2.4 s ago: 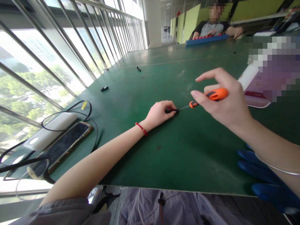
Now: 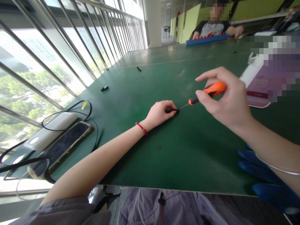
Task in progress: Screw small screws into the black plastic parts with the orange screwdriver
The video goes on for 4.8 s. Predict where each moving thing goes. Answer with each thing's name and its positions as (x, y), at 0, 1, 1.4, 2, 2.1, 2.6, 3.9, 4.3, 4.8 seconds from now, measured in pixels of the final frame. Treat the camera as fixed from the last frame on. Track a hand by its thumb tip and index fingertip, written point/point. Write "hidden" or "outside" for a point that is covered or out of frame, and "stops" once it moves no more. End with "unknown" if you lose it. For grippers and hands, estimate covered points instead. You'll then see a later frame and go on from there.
orange and black screwdriver: (205, 95) (216, 92) (188, 103) (185, 107) (185, 107) (187, 104) (190, 101) (187, 103) (187, 105)
small black plastic part: (172, 111) (172, 110) (171, 110) (171, 110) (171, 110) (175, 108) (169, 106) (137, 105) (103, 103)
left hand: (175, 113)/(176, 112) (175, 112)/(176, 112) (175, 113)/(176, 112) (175, 111)/(176, 112) (175, 111)/(176, 112) (177, 109)/(176, 109) (168, 108)/(168, 108) (112, 95)/(109, 96) (106, 99)/(99, 101)
right hand: (196, 94)/(197, 85) (205, 85)/(202, 93) (182, 108)/(181, 105) (180, 112)/(178, 110) (180, 112)/(178, 110) (180, 110)/(179, 107) (185, 106)/(181, 104) (183, 109)/(180, 107) (183, 111)/(179, 108)

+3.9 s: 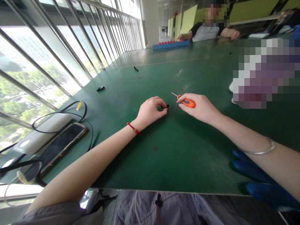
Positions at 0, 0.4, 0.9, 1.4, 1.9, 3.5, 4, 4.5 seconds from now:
orange and black screwdriver: (186, 102) (184, 104) (183, 105) (183, 105) (182, 105) hidden (194, 81) (191, 82)
small black plastic part: (165, 107) (134, 106) (98, 104) (98, 104) (99, 104) (126, 97) (169, 112) (171, 113)
left hand: (164, 109)/(164, 109) (108, 96)/(105, 97) (101, 100)/(95, 102) (99, 105)/(93, 104) (99, 105)/(94, 104) (128, 98)/(127, 98) (170, 113)/(173, 112) (174, 115)/(174, 115)
right hand: (181, 106)/(178, 105) (180, 109)/(176, 107) (179, 111)/(176, 109) stops

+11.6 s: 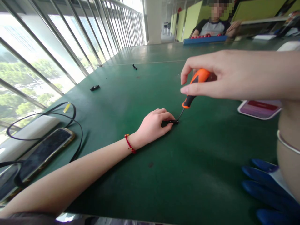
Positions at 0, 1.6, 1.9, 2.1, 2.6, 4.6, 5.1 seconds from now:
orange and black screwdriver: hidden hidden hidden hidden (196, 92) hidden (183, 88)

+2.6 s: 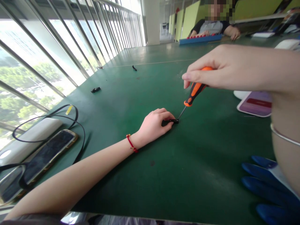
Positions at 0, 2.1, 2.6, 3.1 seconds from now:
orange and black screwdriver: (195, 91) hidden (182, 87) hidden

